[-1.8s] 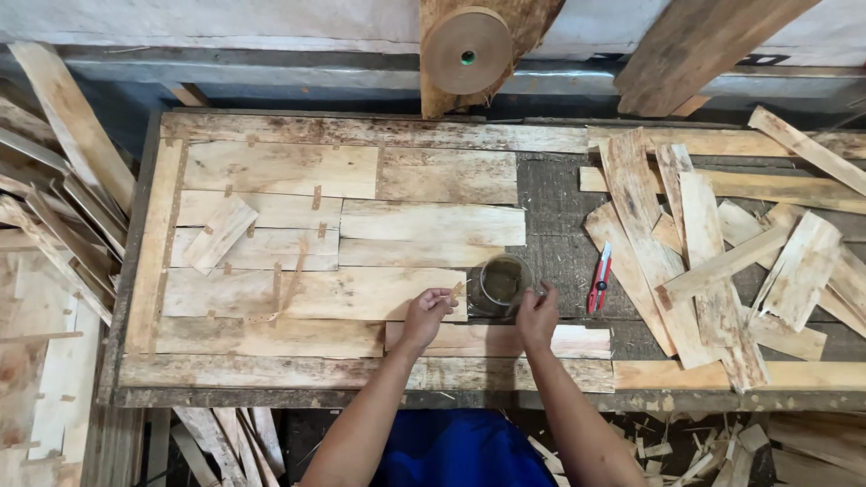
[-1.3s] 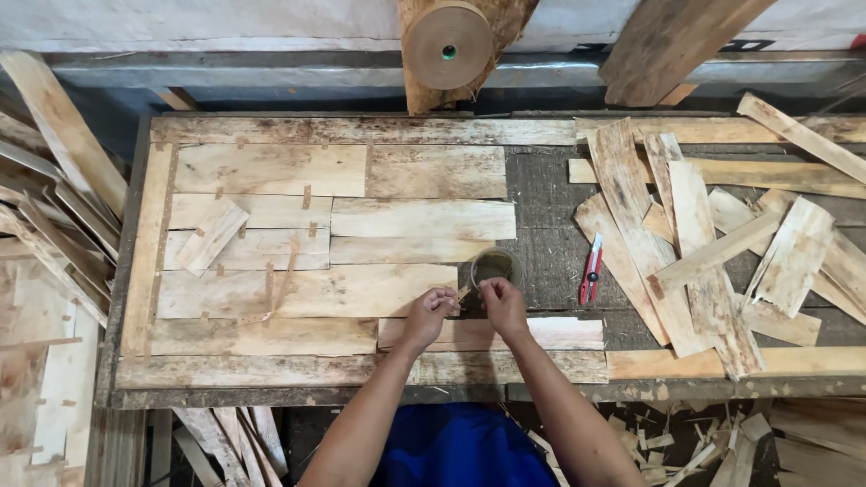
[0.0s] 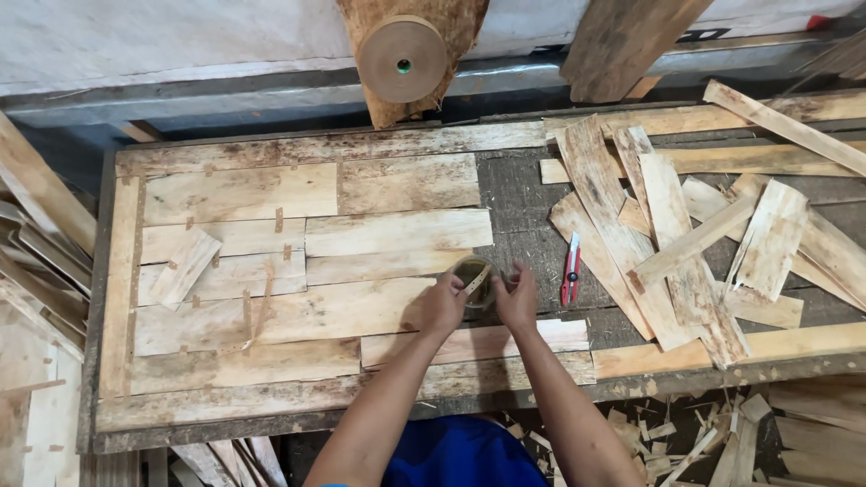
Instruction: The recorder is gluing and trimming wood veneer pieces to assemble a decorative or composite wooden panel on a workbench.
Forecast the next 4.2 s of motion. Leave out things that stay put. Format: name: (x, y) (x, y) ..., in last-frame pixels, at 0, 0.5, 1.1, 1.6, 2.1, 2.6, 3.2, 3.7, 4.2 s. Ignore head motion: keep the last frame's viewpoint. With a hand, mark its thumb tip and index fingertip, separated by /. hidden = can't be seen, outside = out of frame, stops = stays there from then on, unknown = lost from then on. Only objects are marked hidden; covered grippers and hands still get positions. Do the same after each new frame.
short brown paper tape strip: (476, 281) (480, 278) (470, 291) (444, 286) (370, 285) (331, 287) (310, 266) (310, 258) (319, 258)
left hand: (466, 292)/(459, 285) (464, 284)/(458, 281) (465, 299)/(460, 288) (429, 303)/(429, 289) (361, 298)/(364, 299) (323, 300)/(328, 303) (305, 285)/(308, 281) (321, 282)/(312, 257) (317, 276)/(314, 252)
right hand: (494, 277)/(516, 261) (473, 289)/(504, 269) (472, 284)/(499, 273) (491, 266)/(505, 264) (374, 283)/(384, 268) (337, 272)/(344, 270) (333, 265)/(337, 262) (327, 260)/(327, 254) (332, 259)/(330, 249)

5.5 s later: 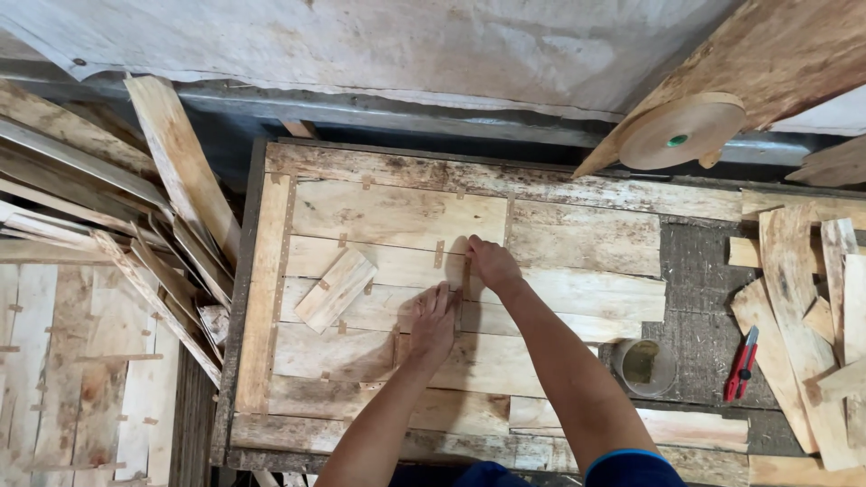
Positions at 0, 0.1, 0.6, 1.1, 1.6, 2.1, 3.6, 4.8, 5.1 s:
right hand: (467, 252)/(474, 249) (465, 251)/(472, 247) (462, 248)/(469, 244) (463, 247)/(468, 245) (470, 246)/(477, 241) (467, 248)/(483, 243) (464, 255)/(477, 253) (465, 266)/(477, 261) (466, 270)/(478, 260)

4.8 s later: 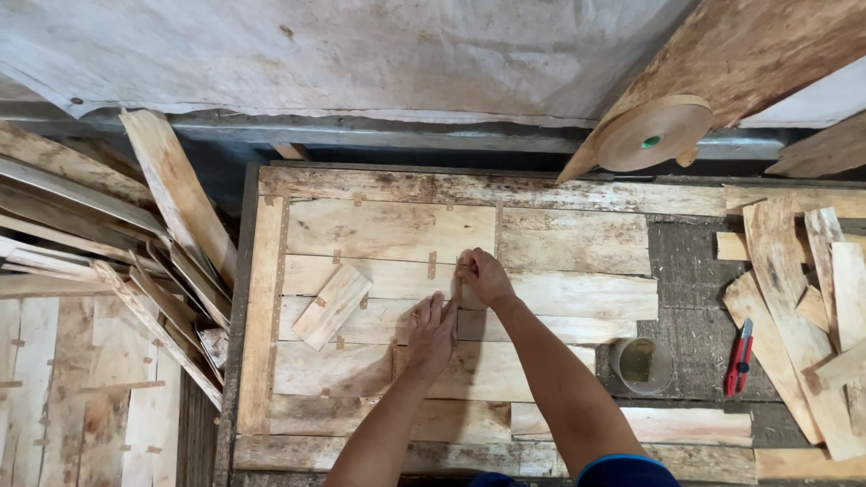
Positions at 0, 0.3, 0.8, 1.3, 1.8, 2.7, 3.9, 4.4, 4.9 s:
clear plastic cup of liquid: (643, 364) (643, 364) (643, 364) (643, 364) (643, 364) (643, 364) (632, 356) (565, 325) (541, 319)
left hand: (445, 333)/(452, 301) (448, 330)/(446, 297) (448, 328)/(448, 297) (448, 330)/(449, 299) (449, 331)/(448, 300) (453, 334)/(446, 297) (550, 381)/(549, 356) (516, 376)/(514, 354) (463, 345)/(457, 323)
right hand: (458, 271)/(470, 266) (459, 275)/(470, 265) (457, 286)/(468, 269) (458, 294)/(464, 270) (457, 301)/(463, 267) (473, 299)/(467, 287) (615, 380)/(623, 376) (553, 356)/(556, 353) (517, 345)/(533, 322)

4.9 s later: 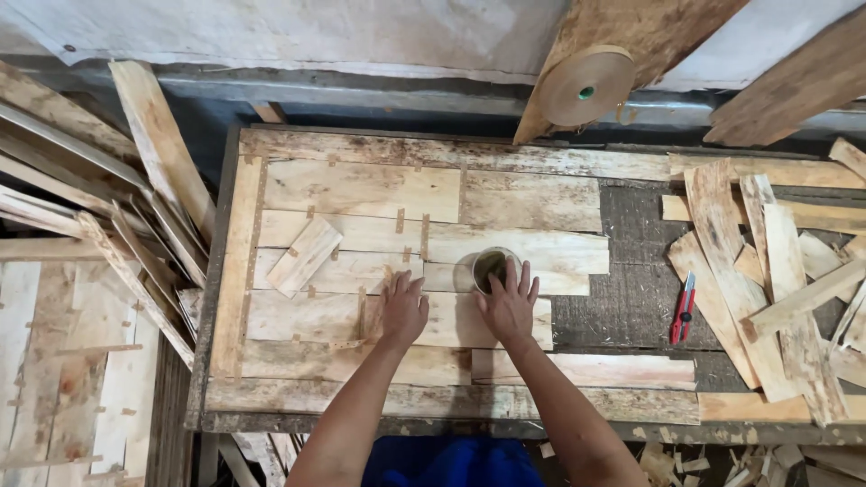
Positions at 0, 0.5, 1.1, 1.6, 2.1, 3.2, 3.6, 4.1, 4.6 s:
left hand: (426, 298)/(421, 278) (411, 275)/(411, 248) (405, 273)/(413, 248) (405, 271)/(413, 246) (408, 271)/(414, 246) (417, 278)/(417, 244) (416, 275)/(416, 241) (417, 275)/(415, 243) (410, 272)/(416, 245)
right hand: (475, 295)/(491, 275) (455, 291)/(458, 271) (442, 276)/(431, 258) (445, 275)/(426, 248) (439, 267)/(425, 236) (452, 271)/(457, 253) (432, 266)/(422, 235) (430, 261)/(420, 231) (442, 233)/(443, 229)

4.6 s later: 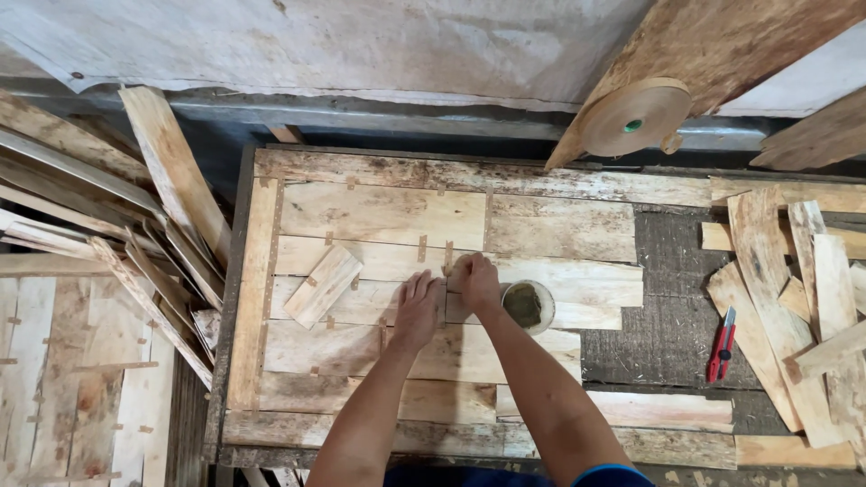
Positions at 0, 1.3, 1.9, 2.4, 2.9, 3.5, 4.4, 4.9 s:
left hand: (431, 306)/(438, 278) (433, 306)/(437, 280) (427, 307)/(439, 277) (430, 307)/(442, 275) (427, 312)/(444, 273) (428, 309)/(441, 275) (428, 299)/(438, 273) (407, 347)/(396, 332)
right hand: (465, 266)/(466, 261) (448, 292)/(468, 254) (464, 254)/(468, 255) (447, 256)/(471, 259) (440, 251)/(453, 266) (440, 244)/(446, 255) (469, 309)/(459, 295) (463, 350)/(467, 351)

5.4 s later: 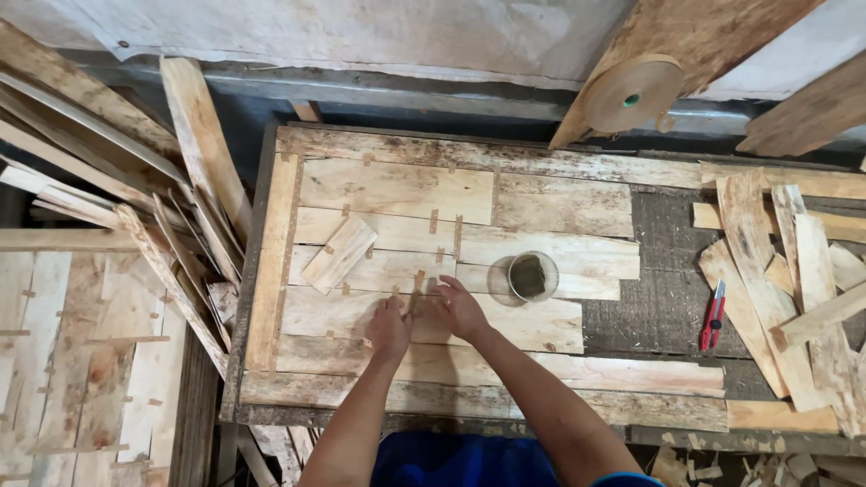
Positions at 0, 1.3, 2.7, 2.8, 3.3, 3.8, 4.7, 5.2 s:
long brown paper tape strip: (415, 292) (527, 293) (516, 300) (514, 298) (480, 308) (456, 314) (444, 298) (444, 295)
left hand: (410, 317)/(401, 303) (517, 314)/(512, 325) (502, 321)/(500, 333) (497, 321)/(496, 331) (467, 327)/(466, 337) (451, 343)/(448, 358) (444, 332)/(445, 336) (446, 329)/(447, 336)
right hand: (435, 302)/(431, 289) (535, 287)/(542, 286) (541, 269)/(553, 274) (549, 266)/(563, 272) (504, 284)/(509, 275) (465, 287)/(470, 284) (443, 273)/(453, 272) (444, 272)/(452, 270)

